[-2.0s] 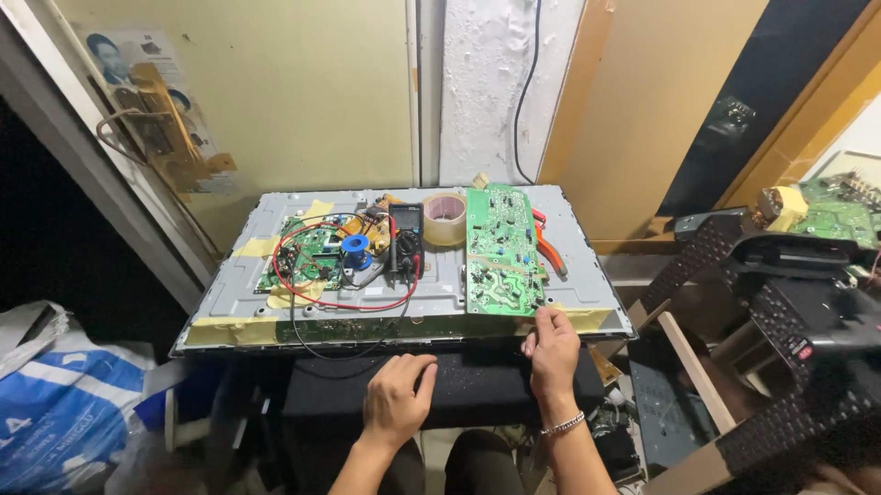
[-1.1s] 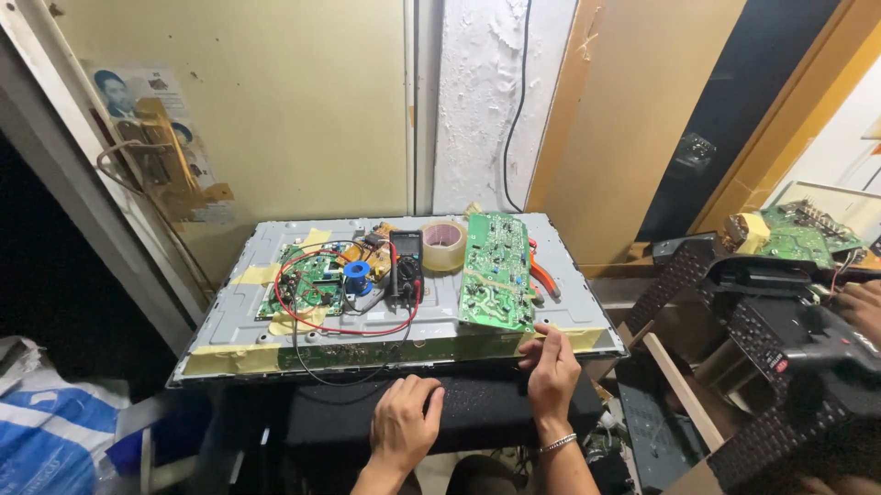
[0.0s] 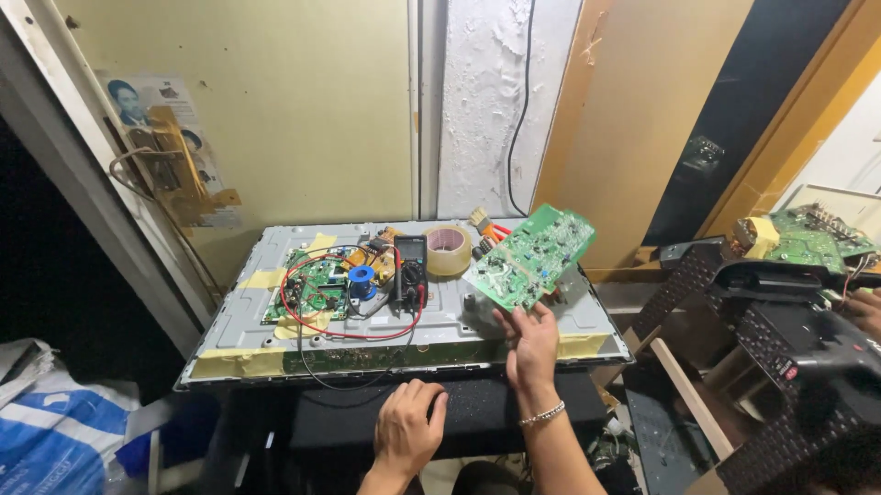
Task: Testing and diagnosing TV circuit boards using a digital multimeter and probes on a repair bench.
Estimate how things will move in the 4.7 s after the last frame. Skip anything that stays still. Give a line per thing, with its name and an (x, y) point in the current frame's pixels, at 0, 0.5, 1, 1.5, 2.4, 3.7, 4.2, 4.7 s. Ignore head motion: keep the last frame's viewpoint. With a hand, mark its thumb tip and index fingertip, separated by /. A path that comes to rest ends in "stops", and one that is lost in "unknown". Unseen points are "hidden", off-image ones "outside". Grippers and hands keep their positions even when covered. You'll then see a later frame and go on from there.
right hand: (518, 310)/(529, 301) (484, 286)/(495, 287) (465, 290)/(486, 290) (481, 301)/(487, 298) outside unknown

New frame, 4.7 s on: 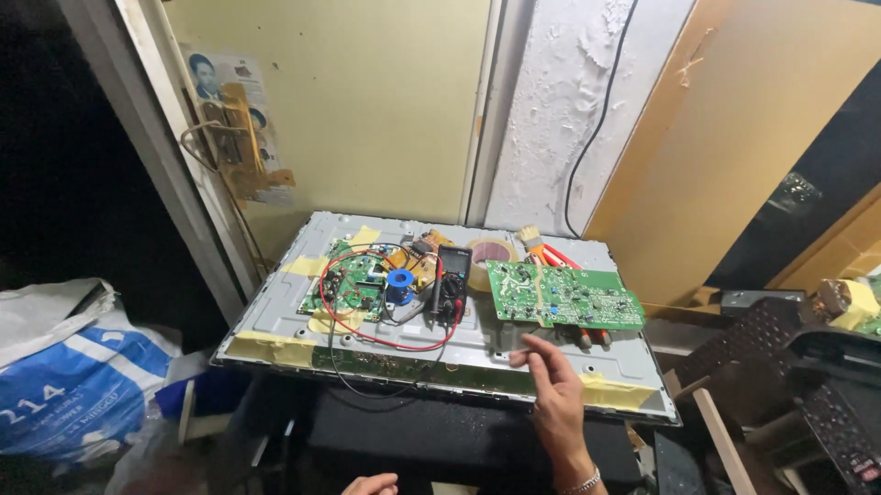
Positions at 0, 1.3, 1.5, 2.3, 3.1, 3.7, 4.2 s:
right hand: (536, 357)/(528, 338) (563, 383)/(532, 394) (564, 379)/(539, 382) (523, 393)/(509, 371) (543, 380)/(532, 372) (540, 380)/(530, 371) (569, 253)/(573, 251)

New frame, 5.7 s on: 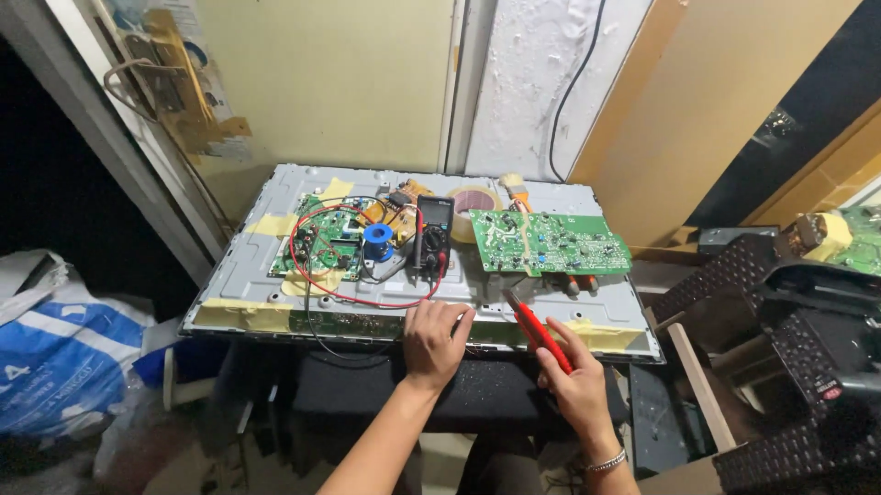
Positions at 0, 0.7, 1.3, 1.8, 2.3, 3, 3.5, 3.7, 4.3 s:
left hand: (471, 311)/(465, 310) (486, 303)/(481, 304) stops

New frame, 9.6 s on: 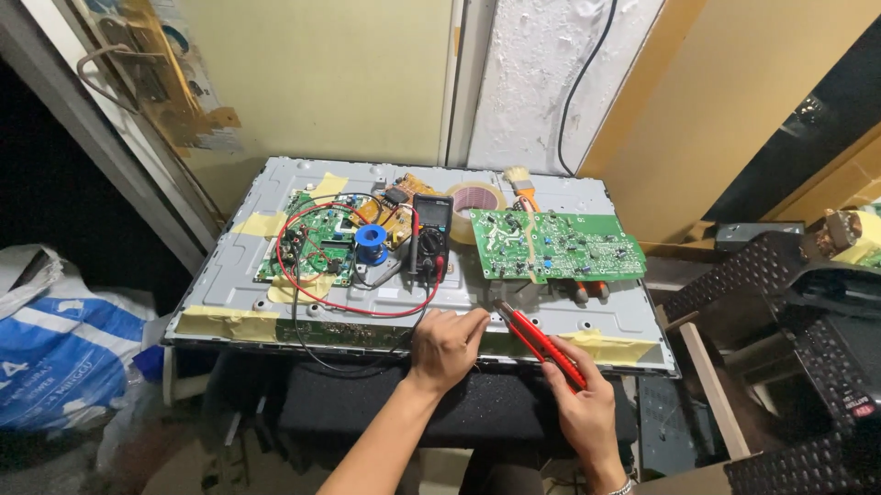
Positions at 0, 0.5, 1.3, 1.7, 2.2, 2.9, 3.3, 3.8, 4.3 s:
red utility knife: (542, 345) (546, 342) (563, 341) (611, 343) (613, 345) (624, 337) (593, 360) (593, 355) (594, 331)
left hand: (487, 316)/(483, 325) (490, 321)/(486, 330) (493, 326)/(491, 329) (486, 322)/(488, 322) (501, 312)/(516, 316) (528, 345)/(532, 317) (551, 387)/(551, 382) (537, 380)/(540, 383) (517, 363)/(518, 375)
right hand: (548, 365)/(551, 338) (551, 361)/(553, 337) (562, 360)/(566, 336) (631, 369)/(624, 341) (629, 365)/(627, 338) (609, 369)/(607, 343) (559, 377)/(558, 393) (555, 376)/(552, 382) (568, 346)/(560, 341)

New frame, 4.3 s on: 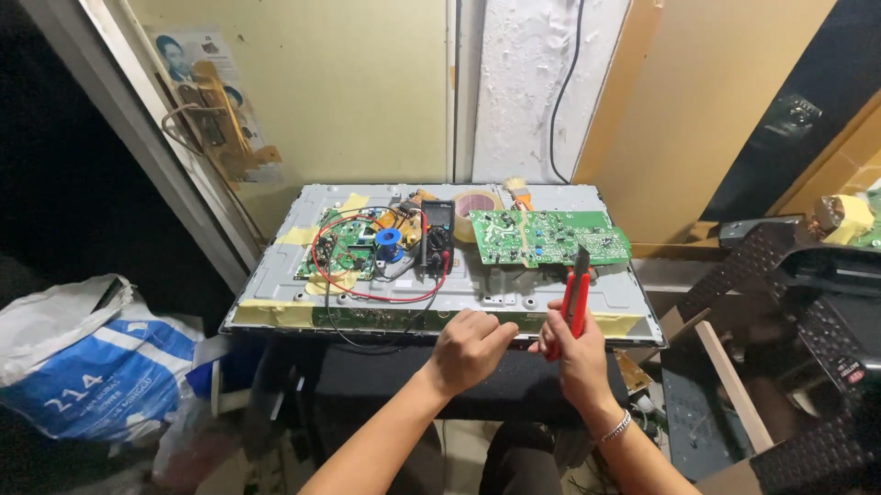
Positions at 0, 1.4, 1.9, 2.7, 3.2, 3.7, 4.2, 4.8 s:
red utility knife: (574, 300) (516, 298) (517, 303) (522, 306) (524, 299) (534, 297) (586, 322) (577, 329)
left hand: (506, 324)/(508, 334) (483, 296)/(483, 301) (478, 303)/(484, 305) (476, 294)/(480, 312) (475, 300)/(475, 307) (483, 298)/(480, 304) stops
right hand: (552, 313)/(548, 312) (530, 318)/(512, 289) (530, 322)/(513, 294) (533, 323)/(516, 292) (531, 322)/(517, 293) (542, 311)/(530, 290) (514, 296)/(512, 283) (504, 294)/(507, 291)

